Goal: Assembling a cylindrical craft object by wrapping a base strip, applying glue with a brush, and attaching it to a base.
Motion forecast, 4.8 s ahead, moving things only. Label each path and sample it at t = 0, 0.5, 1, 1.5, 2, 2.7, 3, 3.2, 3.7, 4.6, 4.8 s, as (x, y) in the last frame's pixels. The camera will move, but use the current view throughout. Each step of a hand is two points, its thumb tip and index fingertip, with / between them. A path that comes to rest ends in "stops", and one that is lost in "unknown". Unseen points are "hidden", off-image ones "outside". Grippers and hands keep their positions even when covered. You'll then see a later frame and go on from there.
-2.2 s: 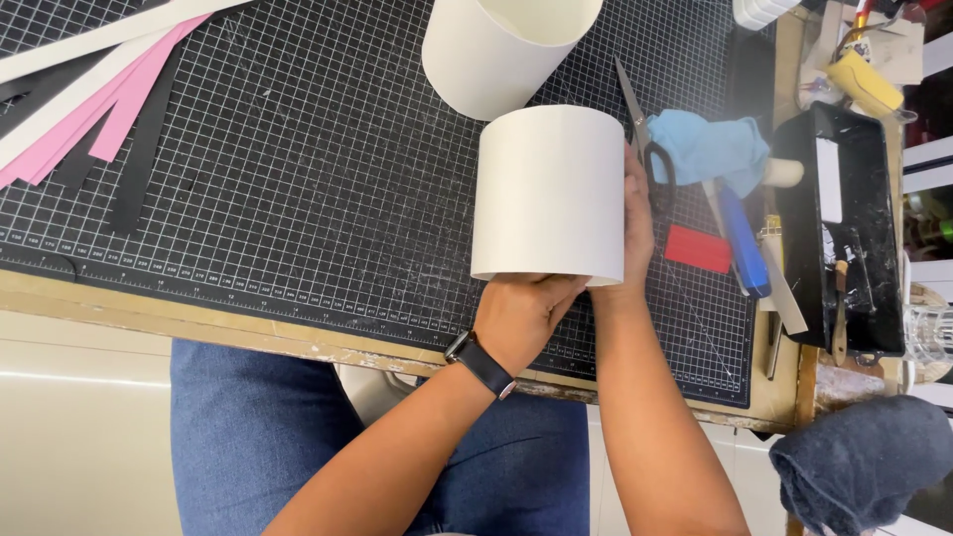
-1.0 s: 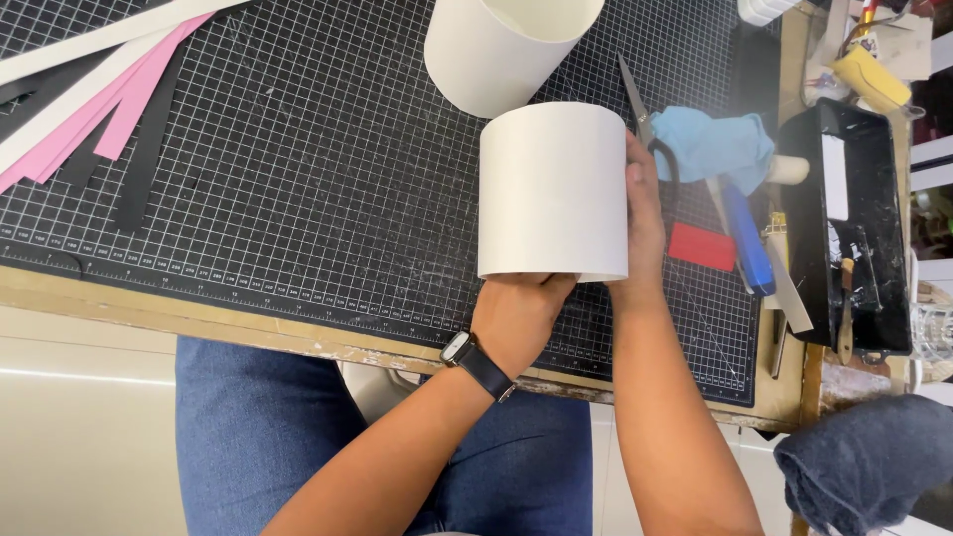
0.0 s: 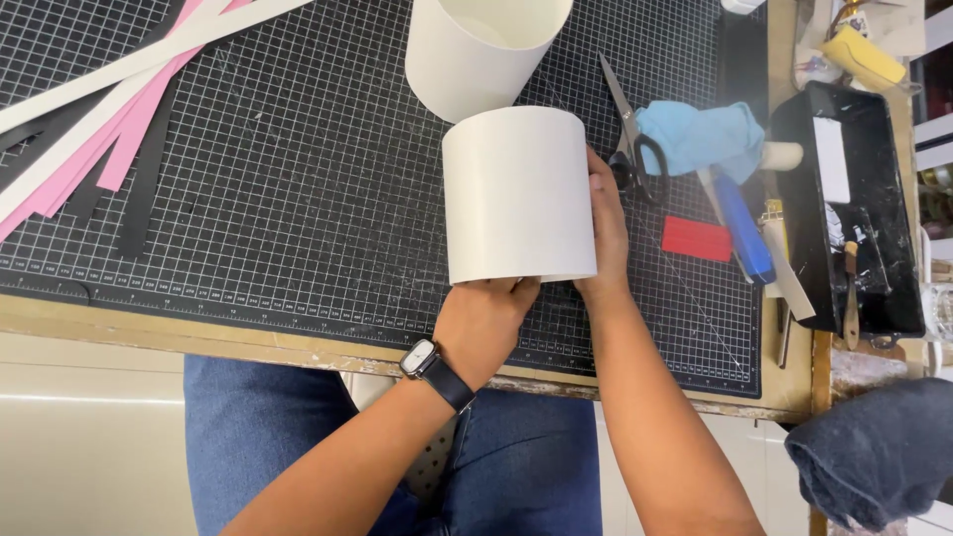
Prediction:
left hand: (519, 287)/(534, 278) (517, 295)/(532, 278) (523, 297)/(541, 273) (523, 304)/(546, 271) (522, 295)/(542, 269) (558, 270)/(548, 263) (552, 273)/(539, 278) (553, 264)/(546, 272) (533, 270)/(533, 265) (521, 280)/(530, 277) (523, 280)/(524, 294)
right hand: (595, 183)/(575, 146) (619, 199)/(611, 162) (618, 205)/(610, 165) (620, 220)/(612, 189) (619, 284)/(619, 264) (580, 295)/(592, 278) (575, 301)/(583, 287) (570, 303)/(579, 287) (564, 307)/(571, 279) (821, 345)/(860, 334) (863, 342)/(875, 333)

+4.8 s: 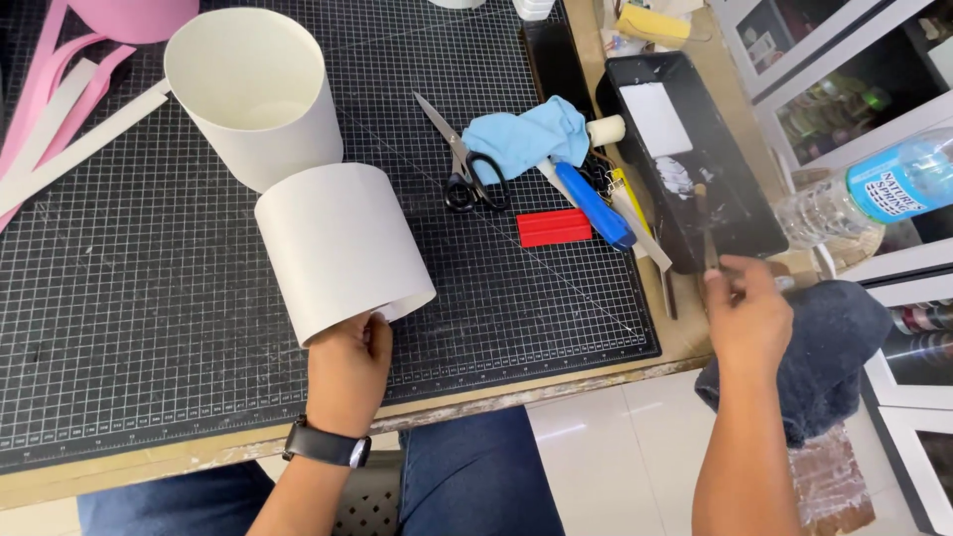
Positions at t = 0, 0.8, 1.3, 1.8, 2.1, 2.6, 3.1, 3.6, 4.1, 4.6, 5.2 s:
wooden glue brush: (707, 238) (734, 209) (715, 161) (699, 270) (473, 341) (452, 326) (444, 335) (456, 326) (448, 324) (453, 327) (442, 332)
left hand: (373, 320)/(381, 332) (372, 322)/(382, 317) (364, 324)/(368, 350) (363, 328)/(372, 347) (358, 332)/(371, 336) (355, 329)/(364, 337) (356, 328)/(366, 346) (353, 331)/(367, 328) (353, 331)/(364, 323) (353, 331)/(365, 330) (348, 333)/(356, 328)
right hand: (716, 275)/(726, 263) (759, 193)/(768, 197) (717, 158)/(715, 154) (780, 272)/(770, 281) (491, 344)/(478, 333) (471, 321)/(457, 318) (460, 336)/(444, 329) (487, 325)/(473, 319) (483, 316)/(465, 312) (477, 321)/(461, 319) (456, 331)/(444, 326)

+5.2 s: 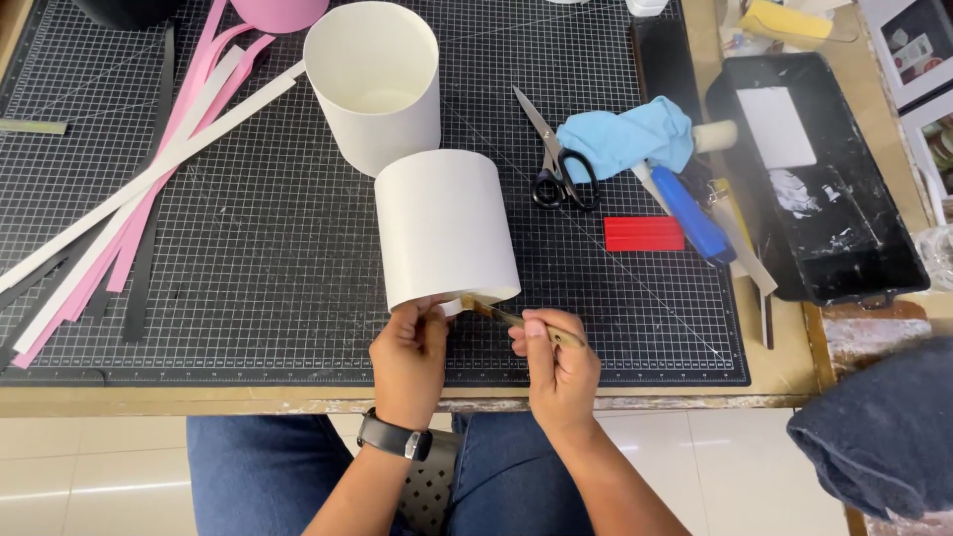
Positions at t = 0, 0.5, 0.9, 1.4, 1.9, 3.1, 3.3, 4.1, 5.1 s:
wooden glue brush: (521, 322) (531, 318) (531, 317) (524, 313) (534, 324) (541, 312) (541, 313) (548, 311) (557, 317)
left hand: (432, 310)/(439, 306) (439, 309)/(441, 315) (436, 307)/(439, 314) (440, 310)/(449, 310) (449, 323)/(444, 291) (464, 356)/(464, 289) (461, 352)/(452, 290) (472, 357)/(463, 290) (472, 359)/(461, 292)
right hand: (536, 322)/(524, 315) (553, 318)/(536, 310) (555, 314)/(540, 310) (560, 307)/(542, 304) (563, 325)/(547, 319) (571, 306)/(559, 306) (568, 308)/(555, 305) (580, 304)/(565, 304) (589, 314)/(577, 311)

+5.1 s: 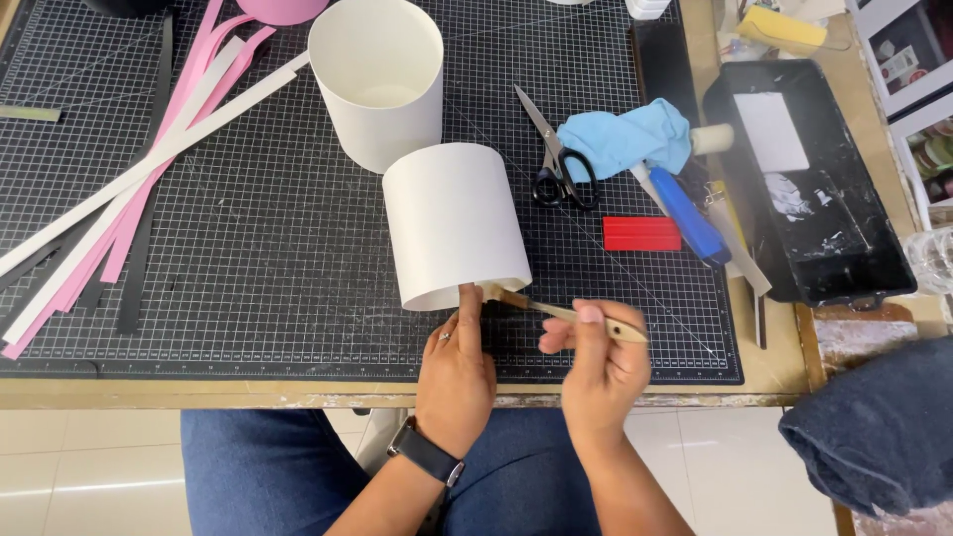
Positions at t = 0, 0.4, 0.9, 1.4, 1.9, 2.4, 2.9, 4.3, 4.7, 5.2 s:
wooden glue brush: (563, 313) (834, 329) (798, 257) stops
left hand: (473, 355)/(464, 288) (464, 346)/(454, 287) (459, 338)/(460, 307) (462, 301)/(479, 267) (469, 294)/(466, 282) (470, 295)/(466, 278) (467, 296)/(468, 288) (485, 293)/(484, 285) (490, 291)/(486, 282) (507, 278)/(489, 291)
right hand: (592, 311)/(580, 308) (896, 353)/(892, 354) (773, 280)/(827, 243) (511, 282)/(502, 240) (516, 277)/(508, 244) (519, 275)/(513, 244) stops

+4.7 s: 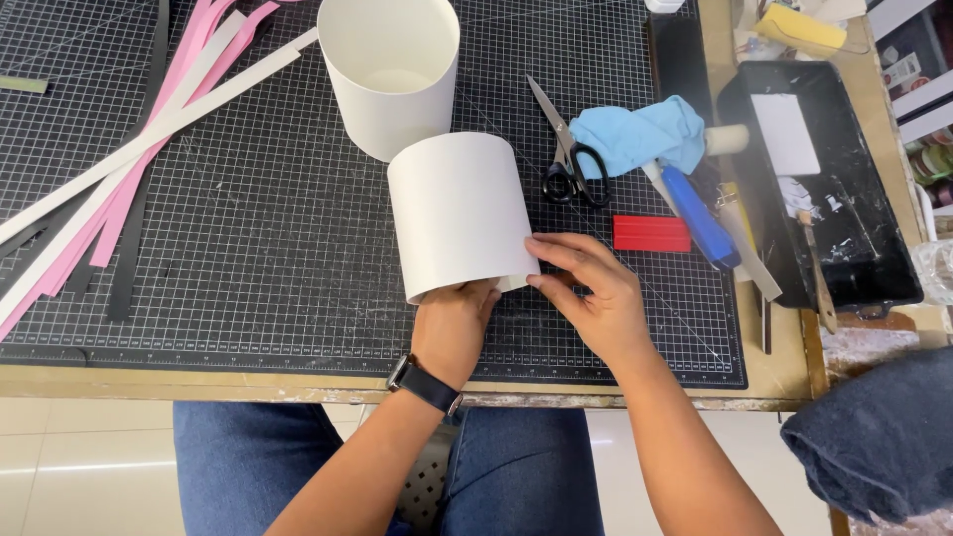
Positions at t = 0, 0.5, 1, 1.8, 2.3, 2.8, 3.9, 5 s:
light blue cloth: (640, 137) (640, 137) (640, 137) (612, 116) (607, 270) (577, 326) (571, 338) (569, 119)
left hand: (497, 288)/(493, 278) (515, 276)/(496, 288) (513, 334)/(511, 302) (508, 210)/(485, 110) (502, 203)/(497, 123) (511, 200)/(511, 131) (502, 212)/(507, 148) (496, 327)/(468, 164)
right hand: (534, 276)/(530, 241) (533, 277)/(530, 243) (544, 275)/(541, 243) (634, 113)/(647, 98) (636, 288)/(663, 269) (510, 288)/(511, 282) (500, 312)/(488, 312) (654, 203)/(669, 193)

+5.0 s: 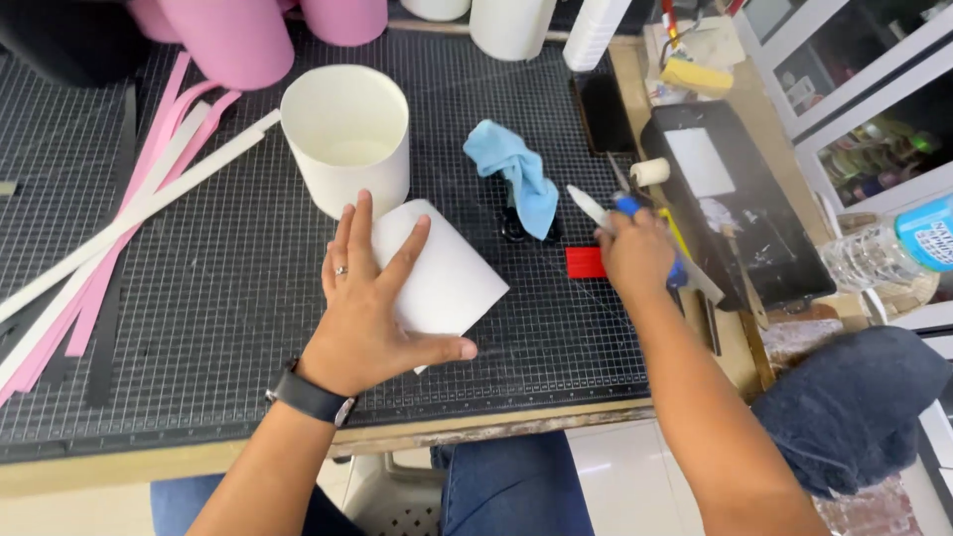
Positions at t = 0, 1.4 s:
white bone folder: (593, 210) (532, 337)
blue utility knife: (655, 243) (633, 234)
left hand: (470, 361)/(428, 222) (499, 302)/(447, 212)
right hand: (600, 232)/(612, 222) (542, 366)/(541, 313)

